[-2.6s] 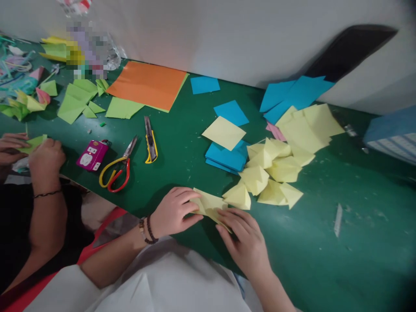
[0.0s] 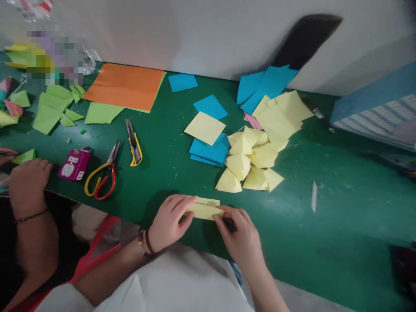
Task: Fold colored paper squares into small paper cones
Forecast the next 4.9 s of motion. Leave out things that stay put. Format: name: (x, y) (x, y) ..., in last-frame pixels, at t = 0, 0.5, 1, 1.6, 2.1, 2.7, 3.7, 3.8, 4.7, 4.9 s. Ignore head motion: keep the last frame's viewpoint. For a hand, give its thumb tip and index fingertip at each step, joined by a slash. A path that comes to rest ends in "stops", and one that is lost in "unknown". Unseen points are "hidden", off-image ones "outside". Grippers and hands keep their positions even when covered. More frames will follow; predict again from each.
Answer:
yellow paper square: (205, 209) (200, 205) stops
left hand: (190, 210)/(198, 198) (186, 212)/(194, 207) (186, 215)/(191, 211) (185, 214)/(191, 210) (185, 215)/(191, 210) (188, 212)/(193, 207) (186, 209)/(191, 204) (186, 209)/(190, 205) (186, 210)/(190, 205) (181, 210)/(190, 206)
right hand: (218, 215)/(217, 209) (214, 204)/(213, 199) (209, 202)/(206, 200) (209, 201)/(206, 201) (209, 201)/(206, 200) (209, 201)/(205, 200) (191, 244)/(188, 234) (190, 245)/(188, 234) (218, 242)/(220, 234) (211, 222)/(211, 222)

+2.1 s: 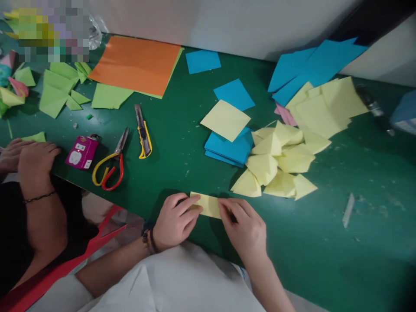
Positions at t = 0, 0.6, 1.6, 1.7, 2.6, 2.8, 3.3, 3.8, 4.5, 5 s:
left hand: (196, 214)/(202, 210) (198, 213)/(204, 207) (196, 209)/(202, 204) (197, 208)/(201, 204) (197, 210)/(202, 204) (191, 209)/(201, 205) (191, 206)/(201, 204) (196, 210)/(200, 205) (192, 210)/(199, 207) (200, 214)/(206, 216)
right hand: (223, 203)/(220, 202) (224, 203)/(219, 201) (200, 245)/(198, 235) (200, 247)/(197, 235) (230, 247)/(232, 239) (224, 226)/(224, 225) (190, 212)/(191, 219) (208, 236)/(204, 227) (227, 208)/(229, 204) (225, 237)/(215, 227)

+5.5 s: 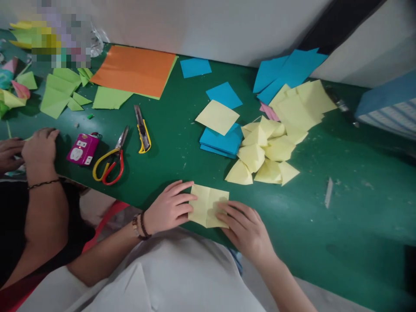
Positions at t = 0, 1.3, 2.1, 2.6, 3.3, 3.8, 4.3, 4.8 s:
yellow paper square: (209, 206) (209, 197) stops
left hand: (191, 211)/(191, 213) (194, 197)/(208, 191) (193, 197)/(205, 192) (193, 198)/(204, 191) (197, 199)/(205, 190) (196, 199)/(206, 191) (192, 196)/(207, 193) (195, 196)/(206, 193)
right hand: (223, 219)/(216, 215) (220, 194)/(218, 193) (221, 193)/(217, 192) (220, 193)/(217, 191) (203, 234)/(199, 222) (225, 234)/(225, 227) (216, 205)/(216, 210) (190, 205)/(189, 213)

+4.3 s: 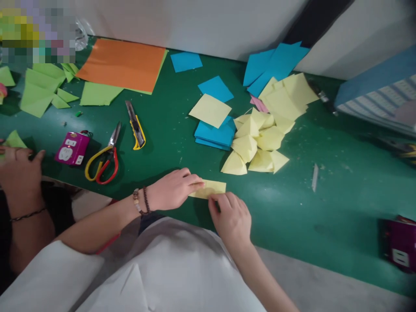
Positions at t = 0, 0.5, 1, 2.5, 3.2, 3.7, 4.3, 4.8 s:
left hand: (190, 189)/(204, 186) (194, 189)/(204, 186) (196, 190)/(202, 185) (200, 205)/(201, 201) (195, 197)/(202, 195) (203, 222)/(209, 203) (203, 224)/(206, 201) (202, 221)/(206, 203)
right hand: (214, 196)/(214, 202) (189, 198)/(188, 206) (206, 217)/(201, 210) (221, 211)/(213, 207) (221, 203)/(216, 202) (219, 201)/(215, 199) (218, 199)/(214, 194) (218, 198)/(213, 193)

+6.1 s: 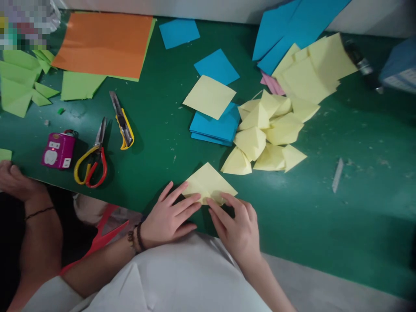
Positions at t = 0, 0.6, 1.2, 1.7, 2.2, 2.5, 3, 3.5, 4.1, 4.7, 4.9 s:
left hand: (196, 224)/(201, 204) (197, 229)/(202, 204) (196, 219)/(209, 201) (192, 193)/(207, 190) (196, 200)/(206, 192) (197, 202)/(206, 193) (196, 204)/(208, 198) (189, 197)/(200, 204) (189, 205)/(201, 202) (189, 208)/(200, 204) (189, 208)/(206, 205)
right hand: (215, 208)/(209, 199) (215, 207)/(208, 197) (215, 207)/(209, 197) (204, 202)/(205, 207) (200, 226)/(200, 225) (197, 230)/(196, 224) (217, 225)/(220, 222) (242, 204)/(231, 197) (223, 210)/(215, 208) (218, 197)/(213, 196) (217, 196)/(213, 195)

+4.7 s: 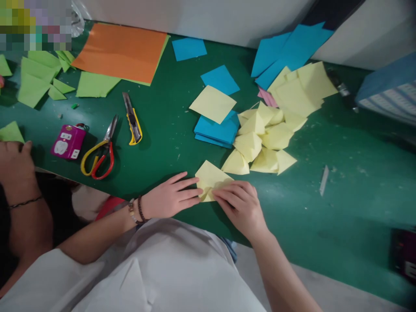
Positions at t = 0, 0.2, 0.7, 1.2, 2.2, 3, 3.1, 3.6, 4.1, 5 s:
yellow paper square: (212, 181) (211, 180) (211, 180) (211, 180) (215, 182) (215, 182) (216, 182) (216, 182) (207, 175) (209, 190)
left hand: (189, 204)/(200, 201) (189, 203)/(206, 202) (190, 203)/(202, 202) (189, 204)/(203, 202) (189, 203)/(202, 202) (188, 201)/(205, 201) (188, 200)/(208, 195) (187, 199)/(208, 196) (191, 213)/(202, 197) (189, 220)/(196, 205)
right hand: (218, 194)/(213, 193) (217, 193)/(213, 192) (217, 191)/(213, 191) (217, 191)/(213, 190) (211, 226)/(208, 213) (234, 208)/(237, 204) (226, 201)/(228, 202) (210, 203)/(209, 205) (231, 200)/(221, 198) (215, 203)/(207, 201)

